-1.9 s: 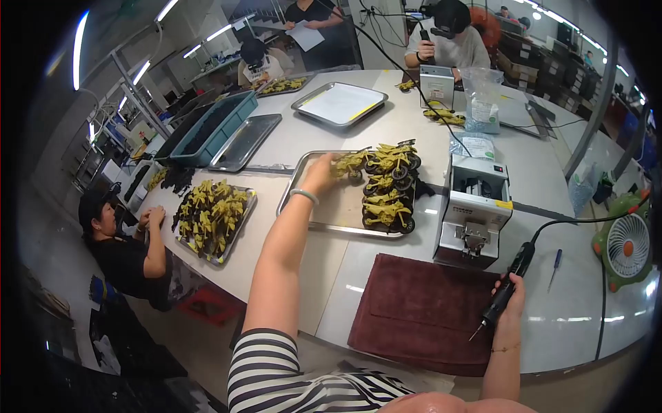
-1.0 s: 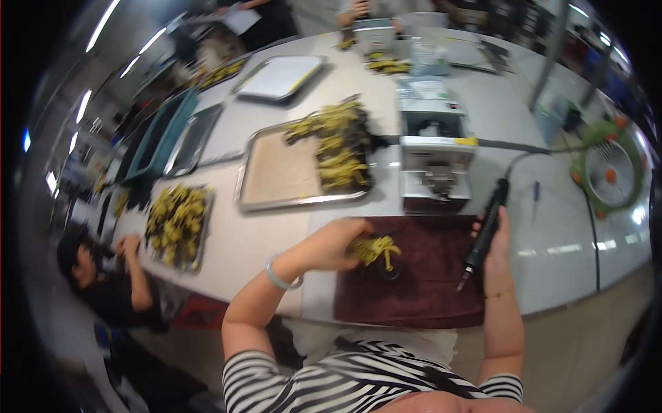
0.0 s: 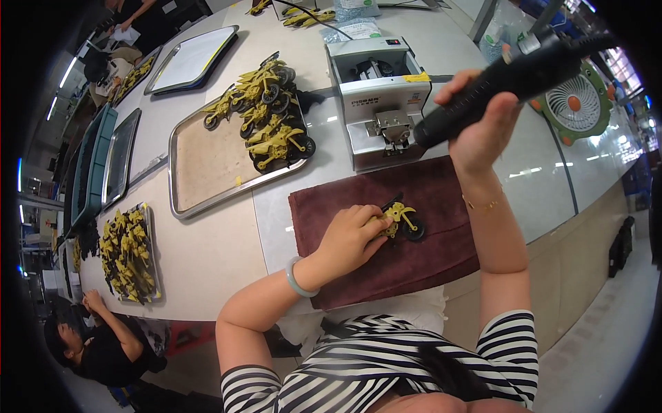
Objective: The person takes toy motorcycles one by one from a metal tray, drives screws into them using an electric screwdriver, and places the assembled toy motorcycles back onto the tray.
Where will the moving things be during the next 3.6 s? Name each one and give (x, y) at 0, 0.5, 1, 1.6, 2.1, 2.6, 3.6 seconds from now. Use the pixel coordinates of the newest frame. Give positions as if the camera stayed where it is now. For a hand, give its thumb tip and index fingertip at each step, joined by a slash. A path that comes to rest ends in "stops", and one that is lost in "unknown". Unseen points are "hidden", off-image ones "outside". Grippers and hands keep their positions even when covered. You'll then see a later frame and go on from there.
black electric screwdriver: (496, 89) (439, 61) (471, 144) (442, 153) (484, 122) (454, 108) (478, 219)
right hand: (513, 104)/(496, 45) (435, 71)/(425, 52) (461, 194)/(442, 112) (428, 204)/(415, 136) (530, 151)/(479, 65) (476, 125)/(446, 79) (477, 260)/(470, 169)

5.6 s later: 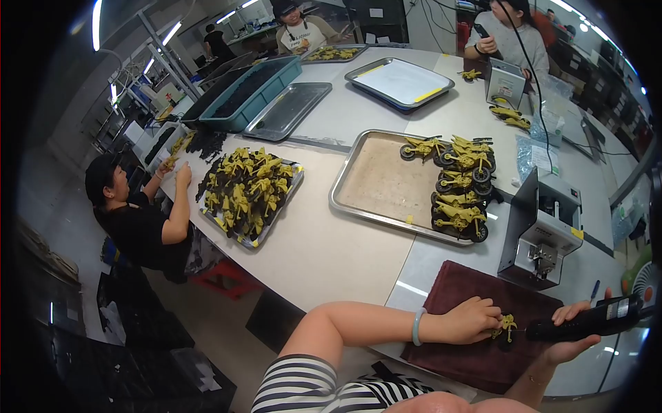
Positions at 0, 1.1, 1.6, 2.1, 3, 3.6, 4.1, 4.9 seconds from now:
black electric screwdriver: (584, 321) (583, 324) (581, 323) (579, 332) (556, 328) (559, 328) (597, 250) (532, 331)
left hand: (486, 336)/(496, 327) (487, 337)/(499, 326) (488, 331)/(501, 316) (487, 337)/(499, 324) (484, 335)/(495, 323) (484, 332)/(496, 321) (480, 317)/(497, 316) (481, 319)/(494, 322)
right hand: (601, 342)/(607, 287) (597, 343)/(603, 287) (595, 344)/(602, 287) (593, 355)/(601, 296) (549, 352)/(571, 290) (557, 357)/(580, 287) (607, 264)/(611, 220) (519, 367)/(546, 295)

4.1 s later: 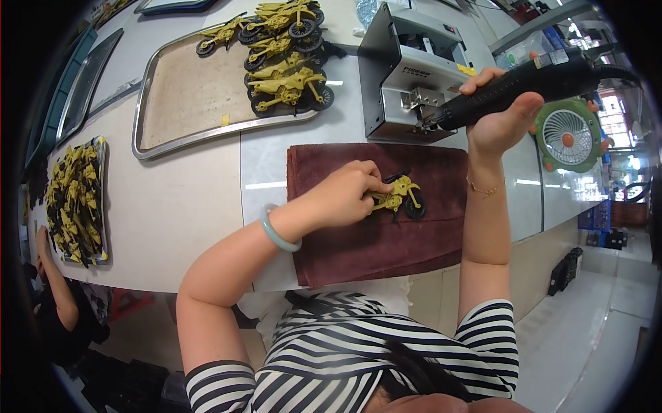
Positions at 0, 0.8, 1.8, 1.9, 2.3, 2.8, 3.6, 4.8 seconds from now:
black electric screwdriver: (515, 90) (455, 211) (470, 191) (475, 210) (553, 167) (515, 86) (502, 79) (512, 113)
left hand: (367, 197)/(389, 189) (370, 198)/(388, 196) (371, 201)/(378, 203) (372, 201)/(385, 200) (373, 205)/(383, 201) (377, 218)/(386, 195) (377, 219)/(383, 197) (385, 221)/(394, 193)
right hand: (543, 109)/(524, 57) (459, 269)/(456, 155) (495, 232)/(444, 123) (479, 234)/(434, 152) (589, 227)/(587, 124) (548, 103)/(507, 61) (532, 100)/(516, 45) (546, 139)/(515, 72)

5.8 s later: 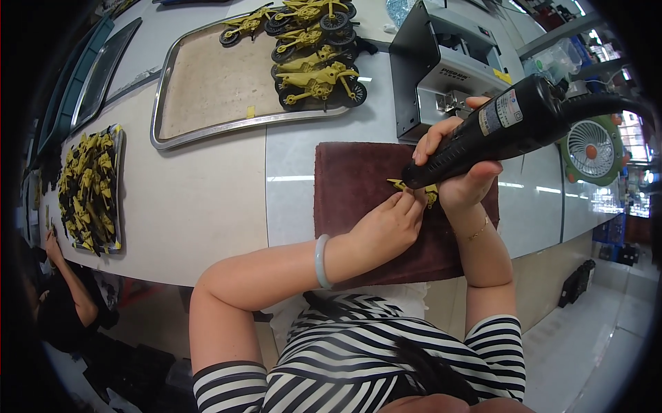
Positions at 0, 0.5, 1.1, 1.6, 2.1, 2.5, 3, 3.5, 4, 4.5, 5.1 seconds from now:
black electric screwdriver: (486, 132) (524, 189) (525, 160) (525, 161) (532, 171) (528, 163) (582, 121) (555, 85) (540, 182) (519, 173) (554, 102)
yellow toy motorcycle: (421, 191) (414, 194) (389, 173) (184, 323) hidden hidden hidden hidden hidden hidden hidden
yellow toy motorcycle: (245, 26) (245, 26) (245, 26) (245, 26) (245, 26) (234, 31) (422, 204) stops
left hand: (408, 228)/(413, 203) (402, 223)/(419, 201) (377, 192)/(382, 162) (179, 337)/(174, 324) (233, 53)/(239, 39) (220, 44)/(218, 28) (389, 217)/(410, 195) (396, 219)/(414, 198) stops
right hand: (499, 177)/(458, 94) (531, 235)/(515, 121) (548, 171)/(528, 126) (550, 172)/(529, 126) (551, 191)/(534, 135) (520, 172)/(530, 131) (590, 138)/(572, 94) (568, 109)/(545, 51) (548, 229)/(518, 122) (509, 219)/(489, 127) (584, 125)/(557, 62)

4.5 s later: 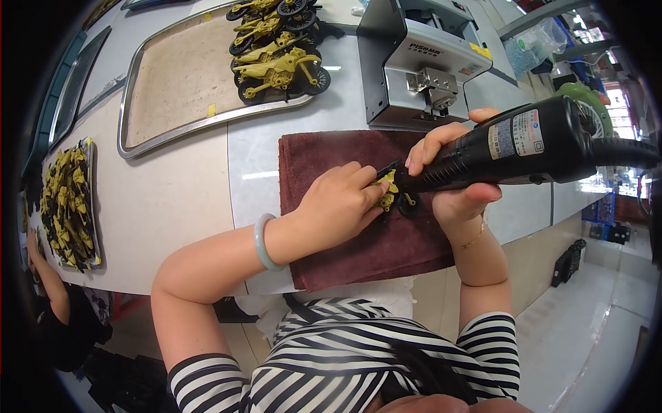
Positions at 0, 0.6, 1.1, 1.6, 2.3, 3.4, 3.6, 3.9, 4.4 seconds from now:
black electric screwdriver: (502, 151) (537, 71) (524, 213) (514, 219) (536, 79) (485, 214) (531, 233) (549, 86) (506, 190)
left hand: (375, 211)/(383, 190) (373, 211)/(383, 188) (372, 212)/(384, 188) (371, 212)/(384, 189) (373, 213)/(385, 189) (374, 209)/(384, 187) (374, 210)/(384, 189) (379, 205)/(389, 181) (351, 219)/(386, 178)
right hand: (493, 205)/(464, 102) (574, 95)/(538, 30) (545, 278)/(542, 151) (522, 282)/(522, 171) (581, 110)/(548, 35) (463, 259)/(481, 163) (549, 258)/(536, 151) (583, 126)/(556, 50) (537, 268)/(511, 104)

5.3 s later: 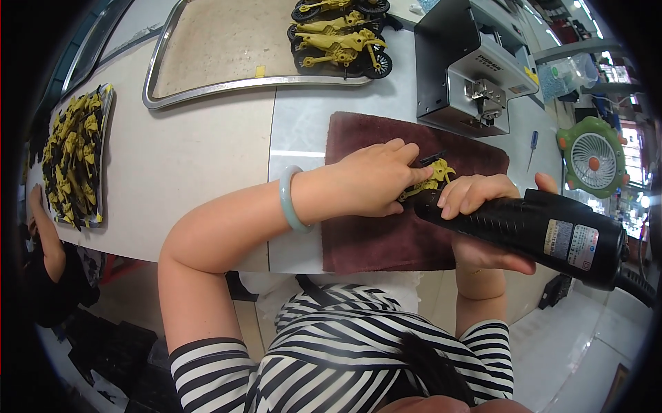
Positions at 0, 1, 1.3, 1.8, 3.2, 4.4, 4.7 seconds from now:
black electric screwdriver: (522, 228) (591, 177) (579, 113) (538, 166) (566, 186) (516, 164) (520, 167)
yellow toy motorcycle: (429, 178) (434, 183) (435, 180) (412, 180) (431, 181) hidden hidden
left hand: (398, 202)/(430, 170) (398, 201)/(432, 173) (402, 207)/(422, 180) (401, 217)/(414, 191) (407, 202)/(416, 185) outside outside
right hand: (521, 292)/(538, 158) (620, 237)/(612, 138) (606, 142)/(587, 80) (555, 224)/(543, 96) (595, 208)/(579, 146) (541, 166)/(521, 136) (542, 168)/(522, 136)

